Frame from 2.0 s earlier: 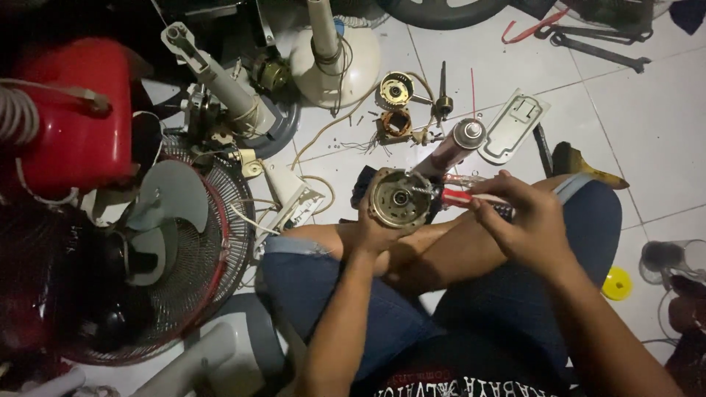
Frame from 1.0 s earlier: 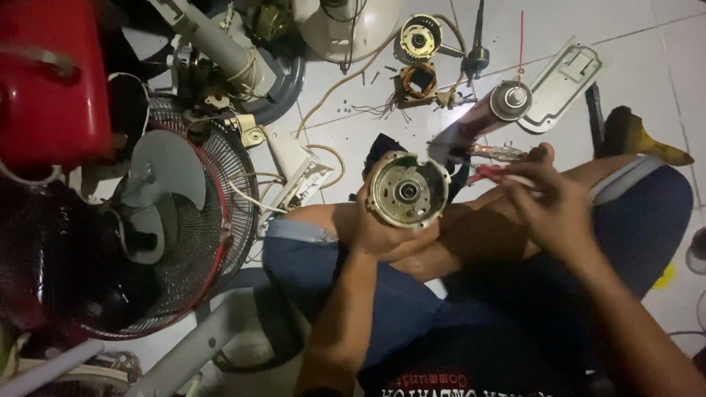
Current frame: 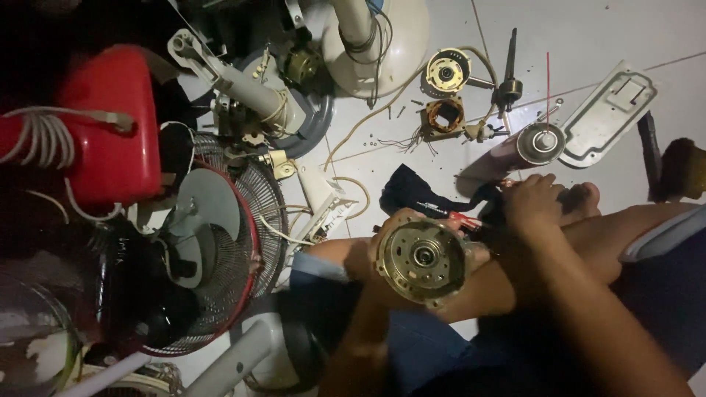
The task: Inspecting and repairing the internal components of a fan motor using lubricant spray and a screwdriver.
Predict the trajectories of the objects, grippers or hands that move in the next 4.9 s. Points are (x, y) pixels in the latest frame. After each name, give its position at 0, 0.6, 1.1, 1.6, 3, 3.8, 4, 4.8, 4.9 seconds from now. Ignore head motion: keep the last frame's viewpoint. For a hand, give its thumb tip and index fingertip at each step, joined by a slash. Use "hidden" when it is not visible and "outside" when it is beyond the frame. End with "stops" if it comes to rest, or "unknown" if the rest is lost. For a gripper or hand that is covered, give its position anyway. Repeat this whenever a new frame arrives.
round metal motor end housing: (422, 258) (432, 269) (418, 251) (398, 231) (427, 243) (431, 236) (432, 236) (428, 240) (425, 240)
clear tester screwdriver with orange neck: (512, 184) (511, 194) (572, 222) (498, 201) (541, 193) stops
red-handled knife: (518, 216) (518, 216) (518, 216) hidden (556, 254) (506, 247) (502, 248) (483, 273) (473, 280)
left hand: (457, 253)/(443, 221) (428, 309)/(435, 230) (444, 282)/(426, 223) (427, 265)/(392, 206) (443, 280)/(431, 208) (442, 275)/(429, 202) (442, 278)/(432, 204) stops
right hand: (518, 202)/(537, 185) (512, 192)/(528, 192) (607, 248)/(609, 226) (507, 215)/(510, 192) (602, 270)/(608, 242) (499, 246)/(544, 238) (486, 244)/(529, 230) (478, 288)/(468, 265) (468, 297)/(461, 266)

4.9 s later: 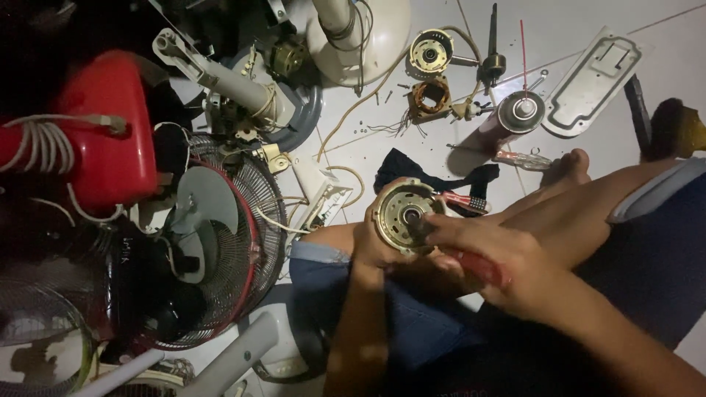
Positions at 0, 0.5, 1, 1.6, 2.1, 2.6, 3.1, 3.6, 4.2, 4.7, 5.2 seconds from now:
round metal motor end housing: (408, 217) (412, 218) (415, 219) (414, 219) (417, 220) (417, 221) (417, 223) (406, 207) (358, 179) (363, 179) (390, 204)
red-handled knife: (452, 253) (467, 260) (476, 242) (472, 244) (475, 246) (488, 233) (503, 230) (519, 215) (430, 177) (460, 182) (449, 258)
left hand: (423, 256)/(411, 179) (427, 259)/(411, 178) (432, 256)/(411, 181) (432, 259)/(413, 183) (434, 260)/(416, 184) (431, 263)/(415, 184) (436, 256)/(418, 187) (427, 231)/(395, 178) (383, 193)/(352, 179) (396, 195)/(359, 175) (422, 216)/(366, 180)
right hand: (443, 269)/(435, 238) (453, 277)/(447, 254) (465, 258)/(455, 236) (458, 259)/(454, 239) (458, 259)/(455, 243) (478, 240)/(465, 229) (503, 229)/(490, 219) (535, 202)/(516, 201) (426, 175)/(425, 168) (455, 180)/(459, 166) (448, 248)/(454, 228)

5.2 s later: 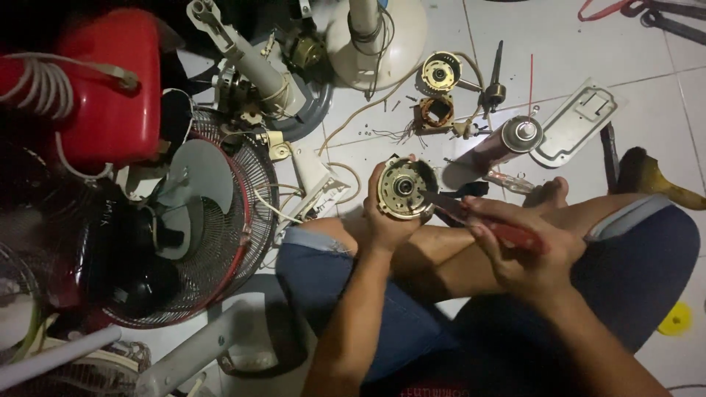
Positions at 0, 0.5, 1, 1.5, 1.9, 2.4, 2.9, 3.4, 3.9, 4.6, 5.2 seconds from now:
round metal motor end housing: (406, 187) (408, 187) (406, 185) (413, 191) (417, 195) (417, 196) (421, 200) (421, 201) (422, 202) (427, 205) (429, 207)
red-handled knife: (481, 222) (462, 208) (469, 200) (464, 205) (481, 196) (484, 198) (480, 203) (476, 206) (478, 208) (485, 209) (484, 209)
left hand: (433, 203)/(387, 161) (436, 202)/(393, 161) (437, 209)/(395, 159) (436, 213)/(403, 164) (437, 228)/(417, 165) (448, 242)/(429, 173) (427, 236)/(426, 168) (431, 237)/(428, 171) (437, 237)/(434, 172) (447, 239)/(441, 177) (456, 242)/(448, 178)
right hand: (468, 224)/(476, 205) (447, 207)/(454, 195) (461, 204)/(463, 191) (451, 206)/(454, 197) (471, 195)/(470, 188) (476, 198)/(476, 189) (472, 204)/(469, 193) (465, 210)/(466, 197) (468, 214)/(469, 198) (473, 217)/(473, 202) (472, 219)/(473, 202)

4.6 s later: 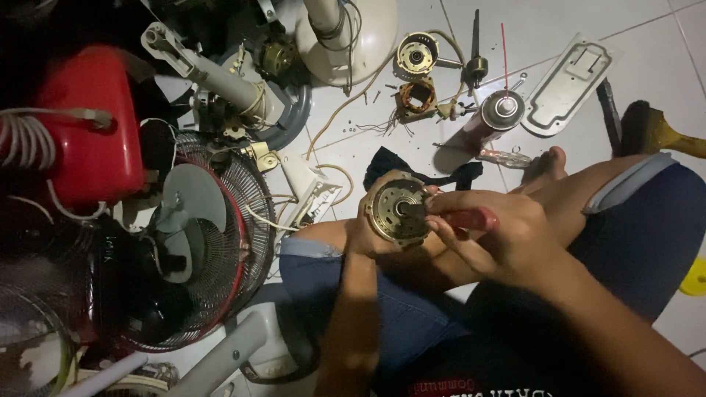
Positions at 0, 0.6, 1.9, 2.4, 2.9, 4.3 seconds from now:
round metal motor end housing: (402, 210) (403, 212) (406, 227) (394, 225) (385, 209) (365, 188)
red-handled knife: (448, 216) (449, 215) (453, 237) (465, 213) (519, 184) (441, 186)
left hand: (427, 243)/(412, 179) (436, 245)/(419, 180) (417, 224)/(391, 226) (417, 212)/(380, 205) (414, 196)/(362, 174) (401, 195)/(342, 171)
right hand: (436, 226)/(435, 210) (437, 227)/(436, 210) (441, 238)/(449, 225) (464, 210)/(457, 202) (502, 186)/(506, 172) (464, 171)/(466, 179)

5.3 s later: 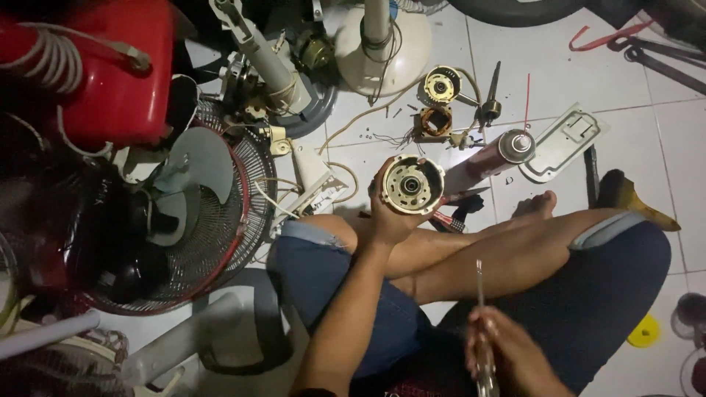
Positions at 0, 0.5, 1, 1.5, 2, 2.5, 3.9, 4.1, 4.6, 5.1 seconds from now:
round metal motor end housing: (411, 185) (417, 186) (415, 190) (423, 190) (421, 197) (424, 199) (438, 216) (438, 217) (420, 210) (421, 216)
clear tester screwdriver with orange neck: (483, 336) (500, 252) (489, 223) (483, 215) (492, 212) (495, 216) (494, 190) (488, 191) (523, 234) (506, 237)
left hand: (437, 203)/(394, 158) (440, 203)/(402, 157) (432, 215)/(401, 162) (444, 213)/(407, 162) (437, 226)/(415, 166) (440, 228)/(416, 167) (457, 236)/(438, 183) (456, 236)/(431, 185) (447, 221)/(410, 187) (443, 222)/(409, 196)
right hand: (486, 324)/(468, 318) (510, 278)/(512, 254) (509, 238)/(512, 224) (497, 242)/(482, 211) (515, 236)/(510, 208) (518, 244)/(505, 215) (506, 206)/(510, 184) (494, 201)/(500, 167) (554, 270)/(574, 225) (529, 276)/(544, 248)

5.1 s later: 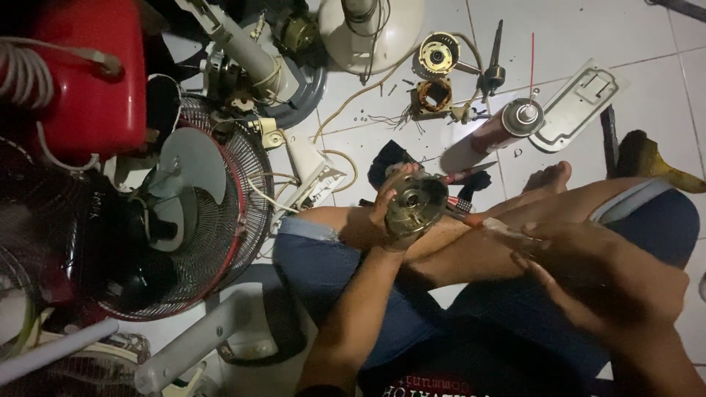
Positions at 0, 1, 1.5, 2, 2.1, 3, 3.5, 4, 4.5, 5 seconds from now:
round metal motor end housing: (415, 205) (411, 208) (416, 195) (421, 188) (423, 185) (421, 174) (437, 171) (394, 166) (397, 158) (407, 174)
clear tester screwdriver with orange neck: (503, 232) (518, 179) (500, 186) (512, 187) stops
red-handled knife: (460, 175) (460, 175) (460, 175) (460, 175) (476, 176) (508, 176) (508, 196) (541, 204) (522, 187) (691, 213)
left hand: (439, 209)/(399, 185) (404, 207)/(404, 194) (418, 193)/(414, 183) (427, 185)/(424, 175) (428, 182)/(425, 170) (419, 182)/(428, 153) (435, 170)/(458, 160) (409, 160)/(414, 153) (396, 166)/(402, 129) (410, 182)/(405, 155)
right hand: (531, 270)/(547, 241) (539, 205)/(534, 175) (509, 198)/(509, 180) (464, 194)/(471, 187) (437, 202)/(449, 193) (441, 198)/(447, 184) (453, 192)/(453, 174) (459, 192)/(459, 185) (456, 185)/(457, 172) (484, 161)/(488, 149)

